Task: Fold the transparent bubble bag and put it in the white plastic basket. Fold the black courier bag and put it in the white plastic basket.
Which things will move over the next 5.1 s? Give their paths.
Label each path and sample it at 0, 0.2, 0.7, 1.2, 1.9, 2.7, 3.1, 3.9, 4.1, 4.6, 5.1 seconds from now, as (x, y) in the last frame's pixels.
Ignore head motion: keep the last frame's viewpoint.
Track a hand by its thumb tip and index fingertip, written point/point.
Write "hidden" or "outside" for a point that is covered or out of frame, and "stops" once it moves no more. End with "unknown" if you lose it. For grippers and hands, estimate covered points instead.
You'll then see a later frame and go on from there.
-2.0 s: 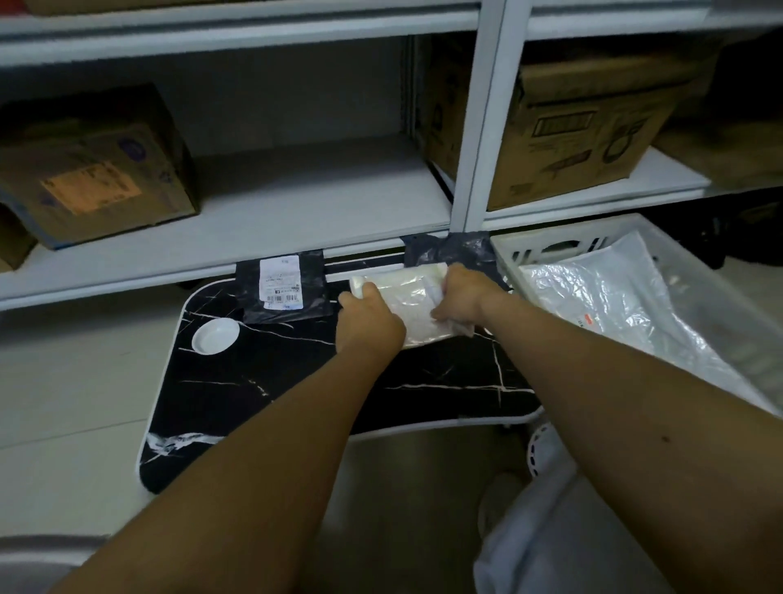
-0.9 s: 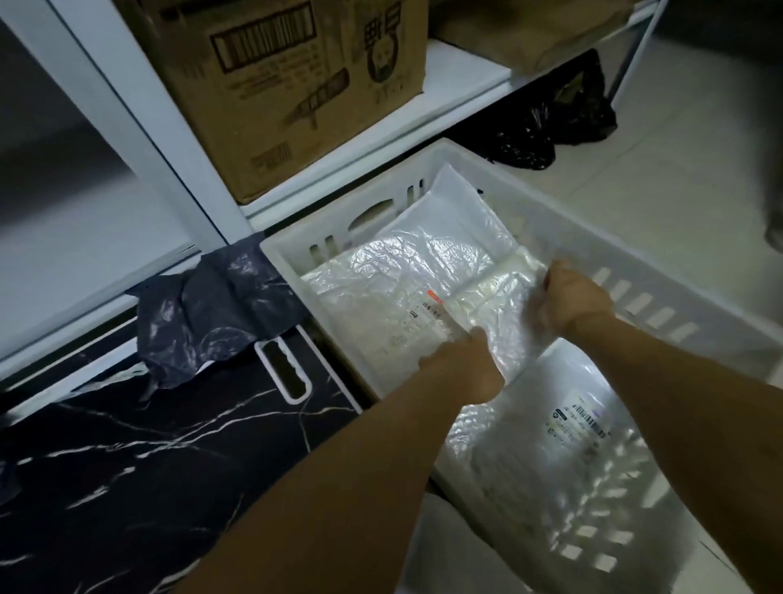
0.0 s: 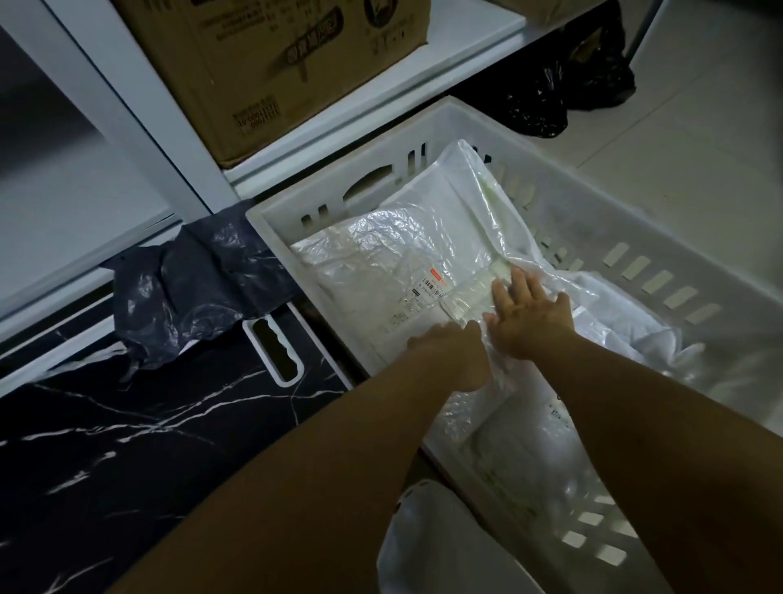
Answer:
black courier bag with white label: outside outside outside outside outside (70, 490) outside (44, 533) (58, 527) (69, 518) (82, 514)
left hand: (477, 357)/(471, 330) (470, 342)/(464, 314) (308, 351)/(307, 299) outside outside outside outside outside outside outside outside
right hand: (487, 309)/(497, 276) (482, 295)/(497, 272) (395, 214)/(382, 219) outside outside outside outside outside outside outside outside/(0, 581)

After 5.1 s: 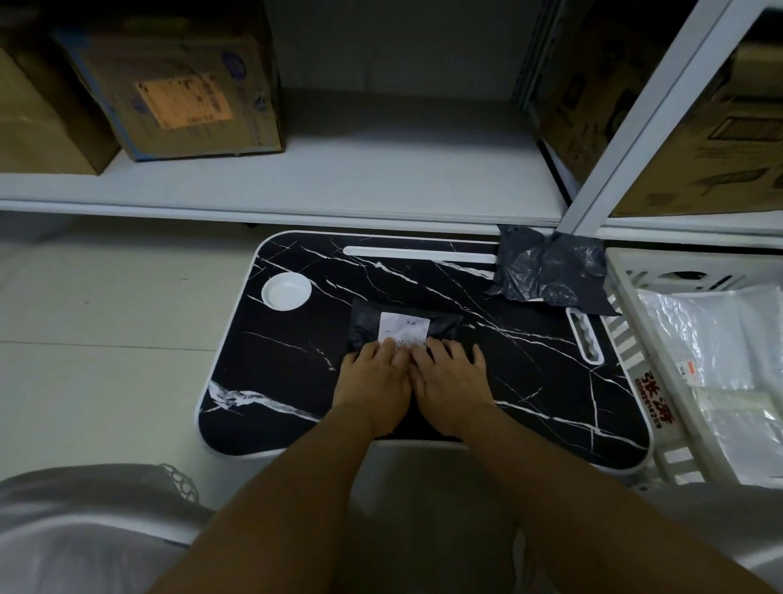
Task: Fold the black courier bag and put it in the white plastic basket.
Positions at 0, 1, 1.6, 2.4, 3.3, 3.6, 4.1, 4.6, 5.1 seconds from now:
black courier bag with white label: (405, 344) (407, 348) (403, 353) (403, 348) (404, 341) (405, 343) (402, 369) (507, 322) outside
left hand: (409, 366)/(407, 344) (399, 351)/(382, 311) (407, 430)/(404, 383) (396, 361)/(388, 335) (399, 340)/(387, 308) (396, 337)/(367, 310) (369, 365)/(349, 348) (451, 329)/(436, 295) (704, 328)/(707, 311)
right hand: (411, 363)/(410, 346) (414, 354)/(421, 319) (404, 433)/(415, 410) (406, 362)/(408, 335) (409, 342)/(416, 312) (411, 337)/(437, 314) (434, 355)/(467, 349) (539, 303)/(527, 294) outside

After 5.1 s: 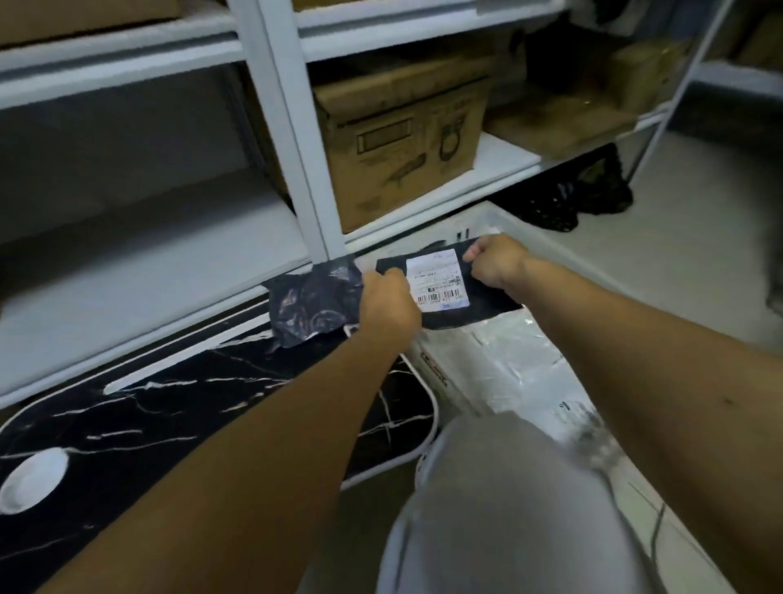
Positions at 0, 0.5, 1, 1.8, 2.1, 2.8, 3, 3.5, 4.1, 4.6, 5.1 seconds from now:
black courier bag with white label: (437, 284) (516, 338) (542, 360) (546, 354) (551, 343) (524, 344) (516, 345) stops
crumpled gray-black courier bag: (314, 303) (314, 303) (314, 303) (314, 303) (314, 303) (314, 303) (322, 299) (313, 323) (224, 431) (229, 427) (234, 419)
left hand: (399, 304)/(402, 287) (481, 330)/(487, 325) (498, 347)/(497, 344) (487, 342)/(487, 331) (471, 329)/(473, 314) (261, 375)/(263, 354) (235, 405)/(235, 386) (208, 416)/(208, 395) (120, 498)/(126, 479) (189, 505)/(173, 456) (179, 454)/(163, 411)
right hand: (476, 263)/(462, 268) (564, 334)/(542, 322) (576, 361)/(589, 335) (504, 371)/(513, 356) (488, 323)/(498, 325) (337, 310)/(338, 303) (297, 350)/(288, 342) (274, 392)/(262, 367) (157, 507)/(157, 507) (172, 506)/(190, 450) (181, 446)/(180, 408)

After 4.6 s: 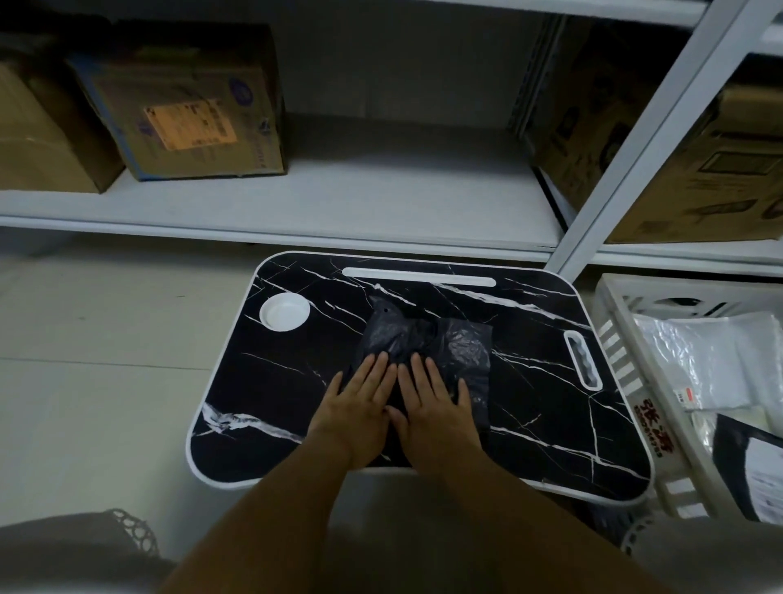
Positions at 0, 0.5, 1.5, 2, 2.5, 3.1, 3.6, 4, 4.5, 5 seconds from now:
crumpled gray-black courier bag: (426, 361) (428, 356) (431, 353) (429, 363) (431, 361) (430, 352) (433, 352) (432, 348) (430, 350) (430, 340)
left hand: (389, 409)/(392, 361) (397, 363)/(398, 320) (404, 336)/(401, 310) (391, 367)/(388, 326) (387, 383)/(386, 339) (400, 344)/(397, 310) (391, 345)/(384, 307) (386, 354)/(381, 311) (388, 376)/(388, 338) (392, 347)/(375, 325)
right hand: (391, 405)/(401, 363) (401, 357)/(407, 324) (409, 334)/(410, 312) (388, 363)/(396, 323) (387, 379)/(393, 340) (407, 342)/(413, 316) (393, 329)/(395, 303) (390, 327)/(390, 306) (394, 385)/(399, 347) (454, 363)/(480, 342)

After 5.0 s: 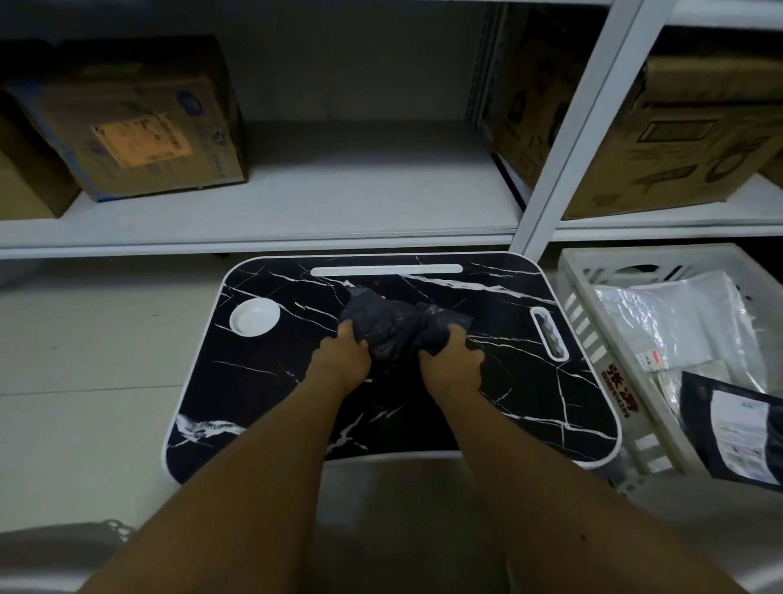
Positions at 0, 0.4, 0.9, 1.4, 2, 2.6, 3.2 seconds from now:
crumpled gray-black courier bag: (404, 331) (416, 341) (603, 294) (713, 338) (643, 360) (623, 364) (649, 363)
left hand: (362, 340)/(346, 321) (370, 351)/(366, 332) (553, 300)/(552, 274) (674, 312)/(680, 296) (643, 354)/(654, 320) (601, 376)/(615, 339) (639, 342)/(634, 334)
right hand: (424, 348)/(449, 326) (449, 348)/(441, 345) (650, 287)/(655, 288) (743, 353)/(758, 355) (642, 350)/(652, 324) (604, 370)/(618, 349) (667, 352)/(659, 347)

